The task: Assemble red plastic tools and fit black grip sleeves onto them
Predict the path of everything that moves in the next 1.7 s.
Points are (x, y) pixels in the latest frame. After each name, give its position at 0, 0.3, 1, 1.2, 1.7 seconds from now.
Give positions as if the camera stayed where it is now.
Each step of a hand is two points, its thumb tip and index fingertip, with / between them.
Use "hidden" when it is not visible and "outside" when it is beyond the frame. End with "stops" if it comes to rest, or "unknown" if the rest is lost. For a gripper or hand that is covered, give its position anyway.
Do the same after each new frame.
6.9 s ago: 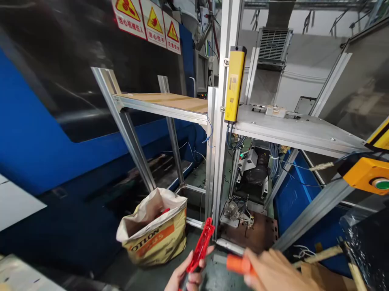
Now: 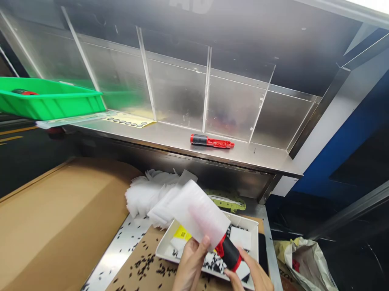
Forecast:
red plastic tool with black grip: (219, 240) (211, 246) (198, 263) (199, 262) (199, 278)
white foam pouch: (198, 213) (190, 229) (163, 240) (181, 248) (183, 264)
left hand: (210, 234)/(208, 220) (202, 250)/(208, 239) (190, 260)/(191, 229) (199, 265)/(205, 243) (189, 265)/(200, 251)

